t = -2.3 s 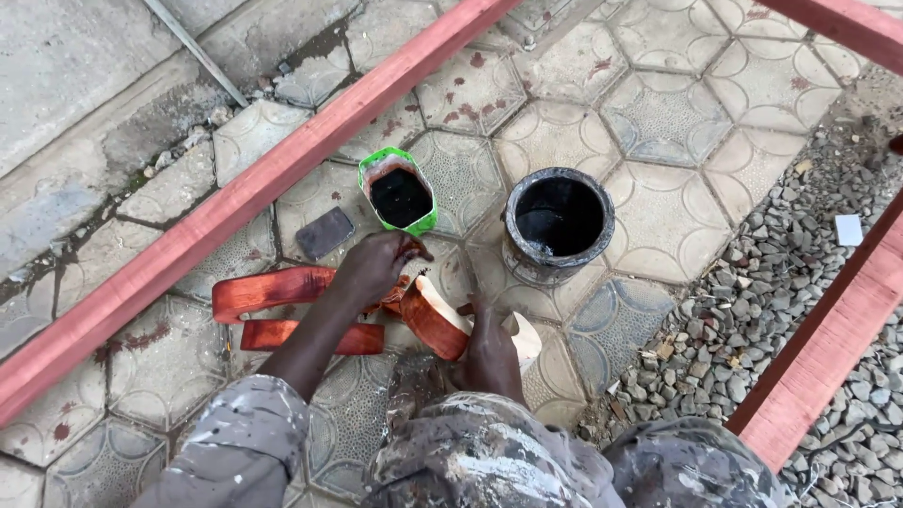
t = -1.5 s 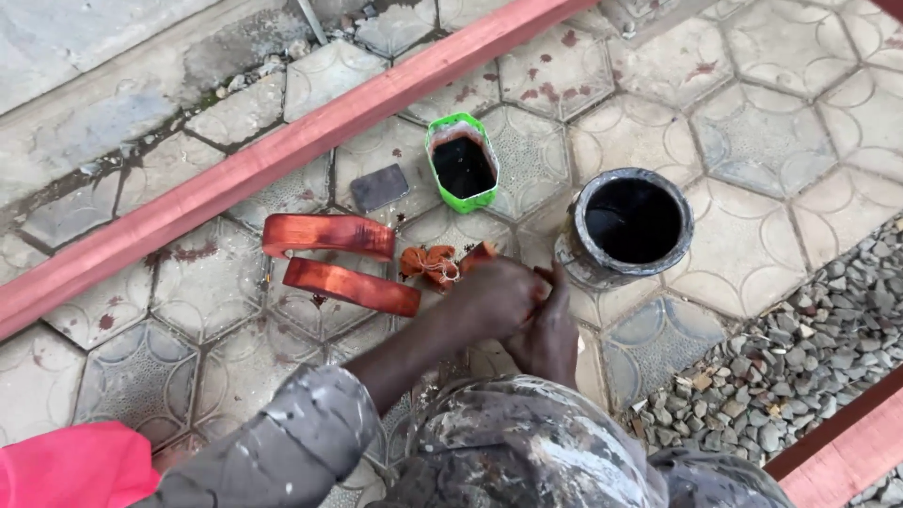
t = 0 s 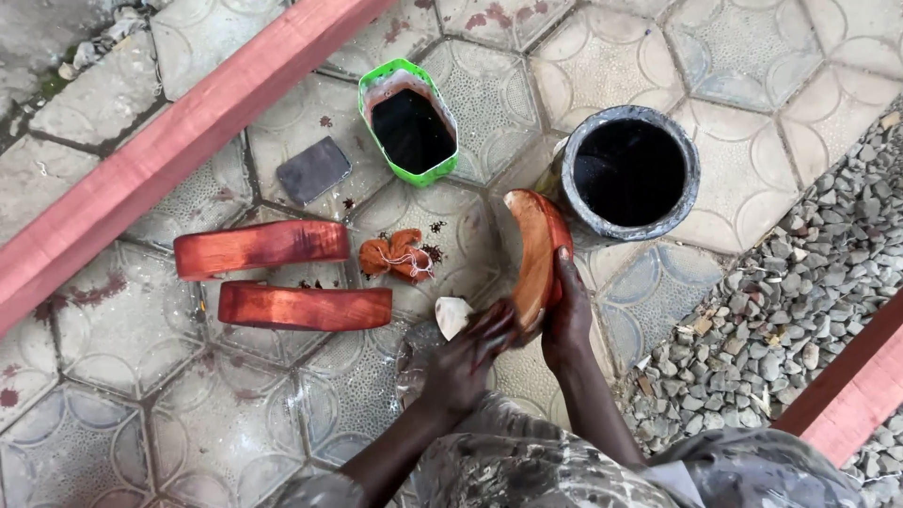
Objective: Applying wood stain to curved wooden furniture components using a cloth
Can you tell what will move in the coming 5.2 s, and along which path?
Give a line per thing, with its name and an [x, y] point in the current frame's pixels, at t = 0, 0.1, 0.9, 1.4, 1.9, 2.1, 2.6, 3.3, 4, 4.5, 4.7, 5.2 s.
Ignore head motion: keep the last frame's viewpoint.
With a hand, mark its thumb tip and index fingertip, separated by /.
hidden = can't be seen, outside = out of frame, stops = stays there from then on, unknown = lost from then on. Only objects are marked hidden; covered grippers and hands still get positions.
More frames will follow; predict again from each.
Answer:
curved wooden piece: [536, 265] [535, 258] [527, 249] [510, 268] [512, 265] [516, 244] [482, 270] [466, 288] [478, 285] [516, 264] [523, 260] [523, 265]
dark stain-soaked cloth: [505, 325] [520, 275] [502, 301] [427, 302] [450, 318] [498, 266] [448, 320] [461, 237] [475, 224] [464, 226] [499, 217] [500, 220]
left hand: [498, 343]/[517, 324] [515, 292]/[532, 277] [498, 319]/[510, 302] [426, 309]/[432, 305] [453, 343]/[457, 320] [489, 304]/[496, 278] [433, 319]/[432, 299] [457, 247]/[459, 238] [476, 242]/[469, 248] [458, 234]/[452, 213] [504, 221]/[490, 191] [499, 250]/[497, 241]
right hand: [565, 257]/[544, 251] [552, 253]/[545, 248] [540, 250]/[541, 245] [465, 305]/[501, 289] [505, 286]/[496, 287] [518, 277]/[501, 275] [526, 267]/[510, 258] [498, 351]/[505, 312] [502, 344]/[511, 313] [523, 325]/[519, 291] [513, 323]/[537, 270] [511, 327]/[526, 282]

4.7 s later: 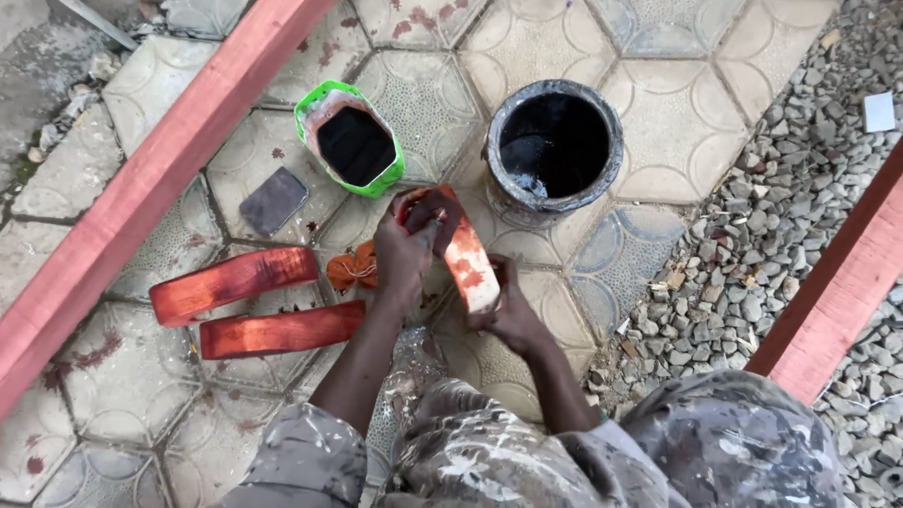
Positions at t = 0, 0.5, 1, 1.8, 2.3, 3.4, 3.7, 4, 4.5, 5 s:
curved wooden piece: [464, 254] [465, 259] [468, 258] [466, 240] [482, 247] [470, 237] [479, 238] [467, 235] [457, 234] [453, 221]
dark stain-soaked cloth: [432, 217] [440, 219] [458, 214] [489, 267] [440, 204] [437, 197] [458, 192] [473, 217] [435, 187] [427, 266]
left hand: [437, 220]/[418, 193] [444, 249]/[442, 239] [462, 226]/[447, 218] [472, 279]/[475, 262] [437, 220]/[441, 210] [437, 215]/[439, 200] [446, 218]/[449, 194] [465, 245]/[471, 225] [424, 211]/[427, 200] [443, 314]/[452, 292]
right hand: [462, 318]/[484, 261] [461, 322]/[472, 275] [462, 331]/[478, 273] [468, 338]/[489, 292] [479, 295]/[495, 237] [461, 278]/[484, 229] [509, 209]/[474, 234] [498, 209]/[461, 230] [492, 208]/[438, 223] [494, 208]/[426, 215]

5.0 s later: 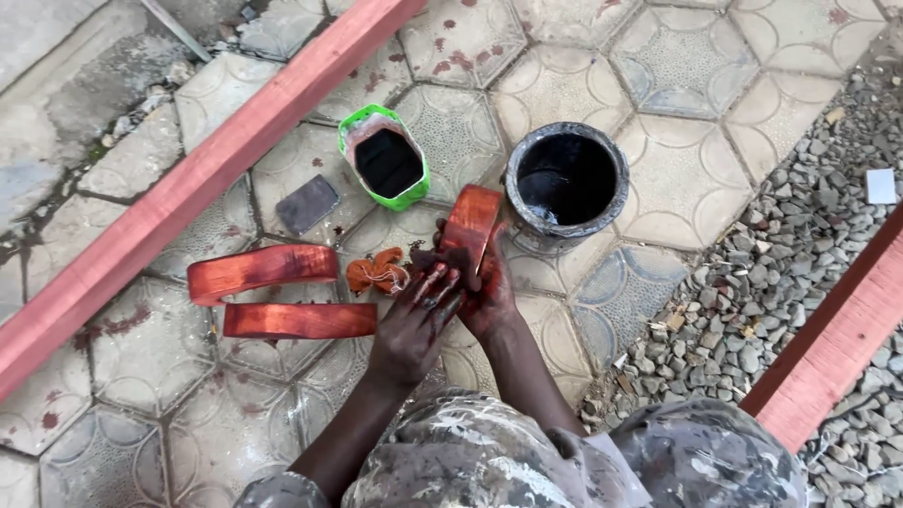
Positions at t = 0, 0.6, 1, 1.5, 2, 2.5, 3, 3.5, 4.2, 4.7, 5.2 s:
curved wooden piece: [470, 231] [447, 223] [424, 221] [430, 219] [422, 232] [480, 235] [494, 231] [476, 241] [453, 262] [500, 302] [485, 281]
dark stain-soaked cloth: [443, 265] [382, 259] [364, 241] [367, 237] [373, 196] [458, 276] [469, 272] [408, 188] [401, 205] [472, 250] [443, 235]
left hand: [452, 311]/[463, 291] [391, 262]/[383, 247] [385, 230]/[377, 227] [383, 229]/[382, 217] [390, 196]/[380, 183] [470, 276]/[472, 271] [482, 270]/[485, 266] [422, 189]/[422, 183] [422, 205]/[424, 203] [482, 257]/[474, 248] [452, 238]/[448, 238]
right hand: [509, 224]/[446, 224] [453, 258]/[455, 220] [446, 246]/[435, 186] [446, 244]/[444, 188] [398, 251]/[430, 207] [496, 208]/[486, 216] [513, 206]/[503, 217] [490, 213]/[480, 231] [481, 215]/[454, 247] [502, 212]/[502, 244] [487, 334]/[511, 274]

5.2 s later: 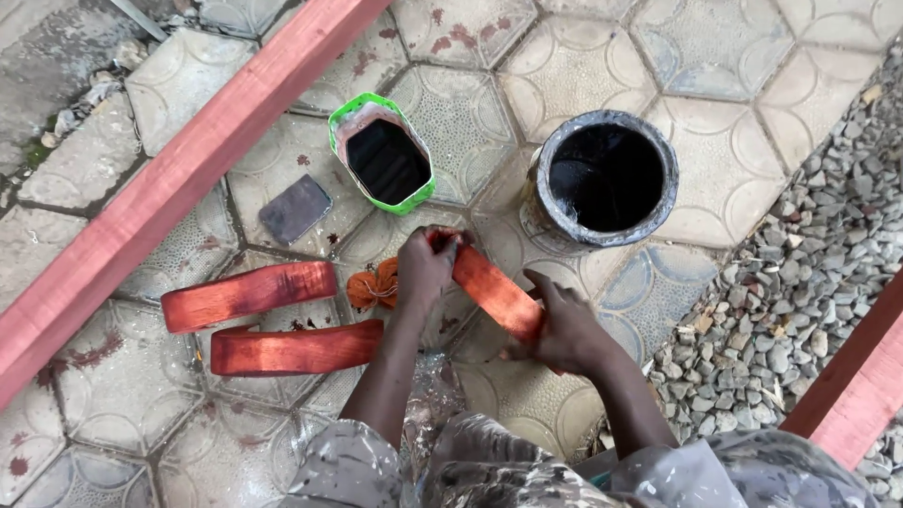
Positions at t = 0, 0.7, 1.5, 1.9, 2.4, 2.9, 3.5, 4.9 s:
curved wooden piece: [498, 294] [509, 309] [491, 337] [504, 336] [497, 330] [523, 312] [540, 314] [544, 297]
dark stain-soaked cloth: [446, 240] [464, 260] [431, 249] [471, 330] [433, 270] [426, 289] [567, 263] [518, 256]
left hand: [456, 243]/[451, 243] [468, 263]/[469, 264] [434, 259]/[434, 251] [473, 353]/[473, 336] [432, 280]/[429, 266] [438, 290]/[434, 284] [574, 265]/[579, 258] [532, 264]/[534, 257]
right hand: [504, 355]/[524, 283] [524, 370]/[533, 315] [533, 365]/[513, 308] [541, 359]/[534, 300] [541, 356]/[528, 302] [529, 325]/[601, 272] [575, 307]/[579, 281] [552, 303]/[541, 271]

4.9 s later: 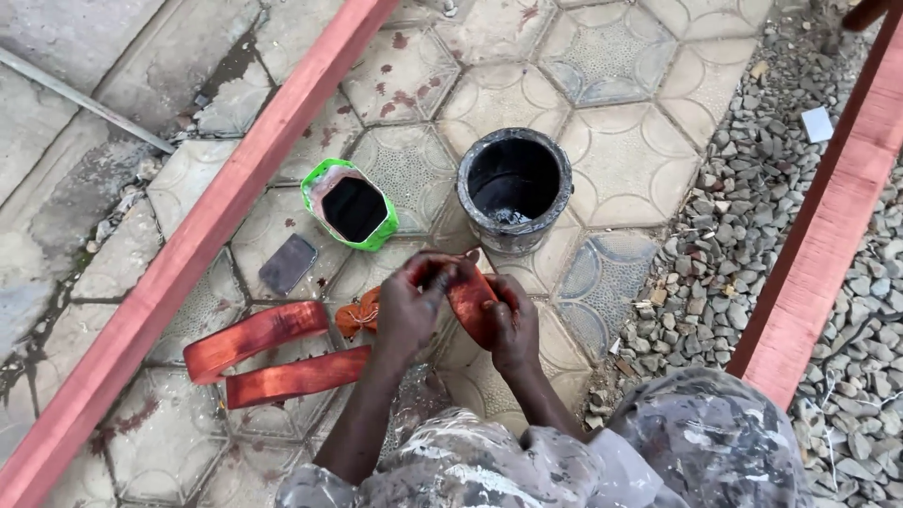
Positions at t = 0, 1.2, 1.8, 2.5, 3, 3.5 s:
curved wooden piece: [474, 302] [424, 310] [450, 311] [443, 306] stops
dark stain-soaked cloth: [443, 270] [384, 262] [430, 262] [361, 257] [318, 255] [385, 338]
left hand: [457, 274]/[458, 268] [397, 265]/[392, 264] [431, 271]/[430, 265] [473, 409]/[481, 399] [317, 243]/[304, 245] [373, 321]/[361, 332]
right hand: [480, 305]/[470, 280] [437, 369]/[454, 324] [435, 362]/[460, 304] [500, 301]/[485, 295] [481, 298]/[487, 286] [437, 316]/[432, 299]

